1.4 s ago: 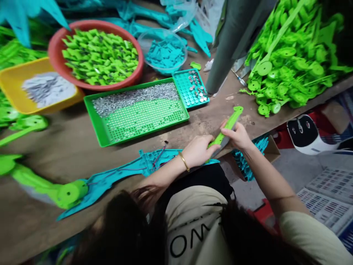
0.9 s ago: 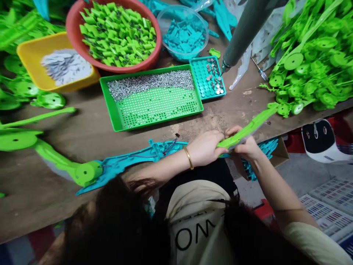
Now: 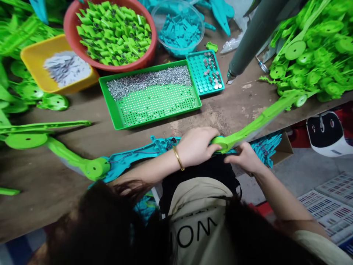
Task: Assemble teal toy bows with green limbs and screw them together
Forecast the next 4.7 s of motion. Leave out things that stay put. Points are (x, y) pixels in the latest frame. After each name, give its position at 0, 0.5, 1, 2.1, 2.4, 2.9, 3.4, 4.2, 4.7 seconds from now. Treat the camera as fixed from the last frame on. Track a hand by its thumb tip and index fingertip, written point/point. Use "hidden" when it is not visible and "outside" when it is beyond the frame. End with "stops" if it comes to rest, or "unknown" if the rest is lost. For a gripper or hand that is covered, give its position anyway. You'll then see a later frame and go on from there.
teal bow base half with wiring: (163, 146) (165, 147) (167, 158) (164, 153) (169, 150) stops
green limb with clear blade: (259, 124) (246, 131) (235, 137) (236, 134) stops
left hand: (220, 147)/(218, 142) (219, 149)/(215, 146) (208, 164)/(212, 160) (178, 155)/(186, 150) (183, 155)/(183, 146) (180, 157)/(182, 149) (179, 158)/(182, 151) (179, 157)/(184, 151) (180, 156)/(184, 151)
right hand: (220, 156)/(219, 143) (279, 103)/(264, 103) (237, 111)/(236, 106) (190, 160)/(180, 162) (179, 142)/(179, 141) (181, 143)/(175, 142) (180, 146)/(178, 145) (182, 145)/(179, 143) (190, 152)/(191, 150)

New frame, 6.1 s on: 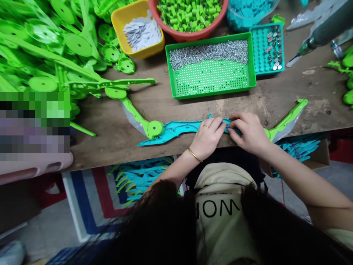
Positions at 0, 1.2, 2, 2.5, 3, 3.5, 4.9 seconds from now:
teal bow base half with wiring: (211, 125) (213, 127) (215, 125) (218, 124) (218, 129) (216, 124) (228, 138)
left hand: (222, 131)/(225, 124) (221, 131)/(227, 126) (221, 130)/(230, 125) (220, 128)/(229, 123) (200, 131)/(203, 126) (191, 134)/(190, 125) outside
right hand: (229, 129)/(229, 127) (238, 127)/(236, 127) (249, 138)/(245, 138) (250, 134)/(248, 134) (235, 131)/(232, 127) (231, 124)/(227, 114) unknown

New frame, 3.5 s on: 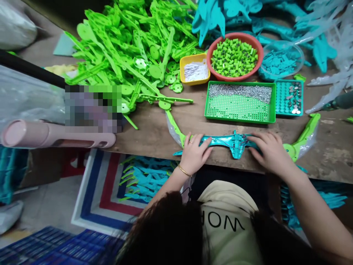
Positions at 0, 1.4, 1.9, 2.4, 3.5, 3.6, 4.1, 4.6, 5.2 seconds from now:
teal bow base half with wiring: (237, 144) (229, 149) stops
teal bow cover half: hidden outside (192, 0) (153, 1) (185, 57) (188, 56) (191, 75) (180, 161) (212, 190)
small green plastic clip: hidden hidden hidden hidden hidden hidden (218, 160) (230, 202) hidden
left hand: (210, 147)/(211, 140) outside/(202, 4) unknown

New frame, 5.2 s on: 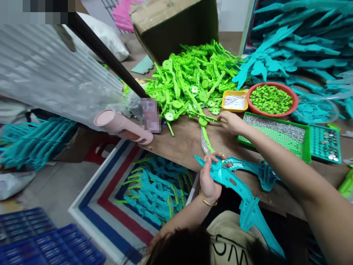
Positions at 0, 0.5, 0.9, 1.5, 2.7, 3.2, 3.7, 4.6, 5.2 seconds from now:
teal bow cover half: (249, 211) (237, 210) (239, 211) (231, 210) (236, 226) (256, 222) (267, 232) (265, 214) (231, 158)
small green plastic clip: hidden hidden hidden hidden hidden (229, 168) (236, 177) (220, 168) hidden
left hand: (209, 157)/(215, 164) (192, 157)/(202, 163) (196, 153)/(209, 159) (184, 159)/(197, 163) (197, 162)/(213, 167) (213, 158)/(222, 155) (223, 161)/(234, 159) (203, 154)/(227, 157) (246, 172)/(228, 139)
right hand: (224, 122)/(219, 121) (216, 102)/(211, 97) (209, 130)/(210, 131) (190, 125)/(189, 126) unknown

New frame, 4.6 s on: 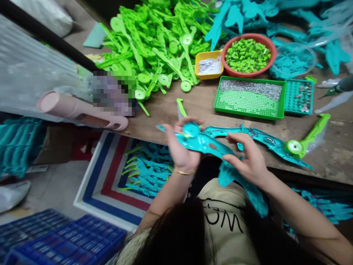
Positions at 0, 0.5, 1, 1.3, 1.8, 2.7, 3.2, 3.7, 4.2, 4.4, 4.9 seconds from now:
teal bow base half with wiring: (243, 135) (243, 135) (243, 135) (245, 137) (244, 142) (243, 143) (242, 146) (241, 148) (242, 146) (243, 146) (246, 148)
green limb with clear blade: (181, 110) (182, 112) (182, 113) (183, 114) (188, 116) (188, 122) (187, 117) (186, 123) (187, 122) (189, 121) (196, 119)
teal bow cover half: (231, 168) (193, 122) (269, 116) (267, 123) (269, 121) (273, 123) (259, 135) (244, 144) (243, 141) stops
left hand: (164, 123)/(193, 123) (208, 132)/(192, 104) unknown
right hand: (223, 156)/(224, 140) (201, 165)/(197, 135) (289, 143)/(300, 119) (288, 149)/(295, 136) (290, 148)/(293, 137) (291, 149)/(291, 139) (290, 156)/(290, 136) (277, 158)/(274, 136) (273, 151)/(272, 135) (273, 150)/(273, 134) (290, 149)/(292, 135)

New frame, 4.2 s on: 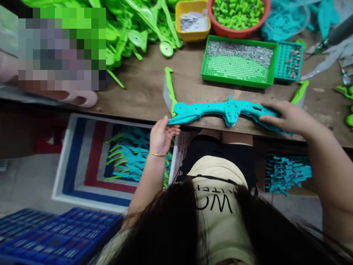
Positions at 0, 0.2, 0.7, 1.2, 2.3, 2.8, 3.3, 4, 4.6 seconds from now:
teal bow base half with wiring: (231, 116) (232, 116) (235, 114) (235, 109) (238, 111) (243, 108) (244, 106) (249, 121) (259, 113)
green limb with clear blade: (299, 94) (299, 94) (299, 94) (301, 101) (286, 100) (298, 101) (307, 95) (317, 99) (344, 89)
green limb with clear blade: (169, 90) (172, 90) (178, 79) (207, 77) (219, 72) (231, 73) (227, 78) (219, 79) (200, 77)
teal bow cover half: (232, 110) (232, 111) (231, 111) (232, 106) (236, 108) (242, 105) (242, 104) (248, 119) (258, 111)
left hand: (169, 114)/(171, 122) (168, 115)/(173, 122) (200, 101)/(196, 98) (289, 117)/(267, 114) (292, 126)/(266, 121) (289, 122)/(276, 113) (296, 113)/(279, 110) (280, 111)/(261, 111) (244, 104)/(225, 111)
right hand: (260, 119)/(259, 104) (260, 118)/(260, 103) (276, 115)/(278, 102) (296, 126)/(290, 133) (304, 119)/(295, 126) (292, 143)/(285, 137) (284, 132)/(277, 130) (291, 126)/(283, 124) (303, 117)/(283, 121)

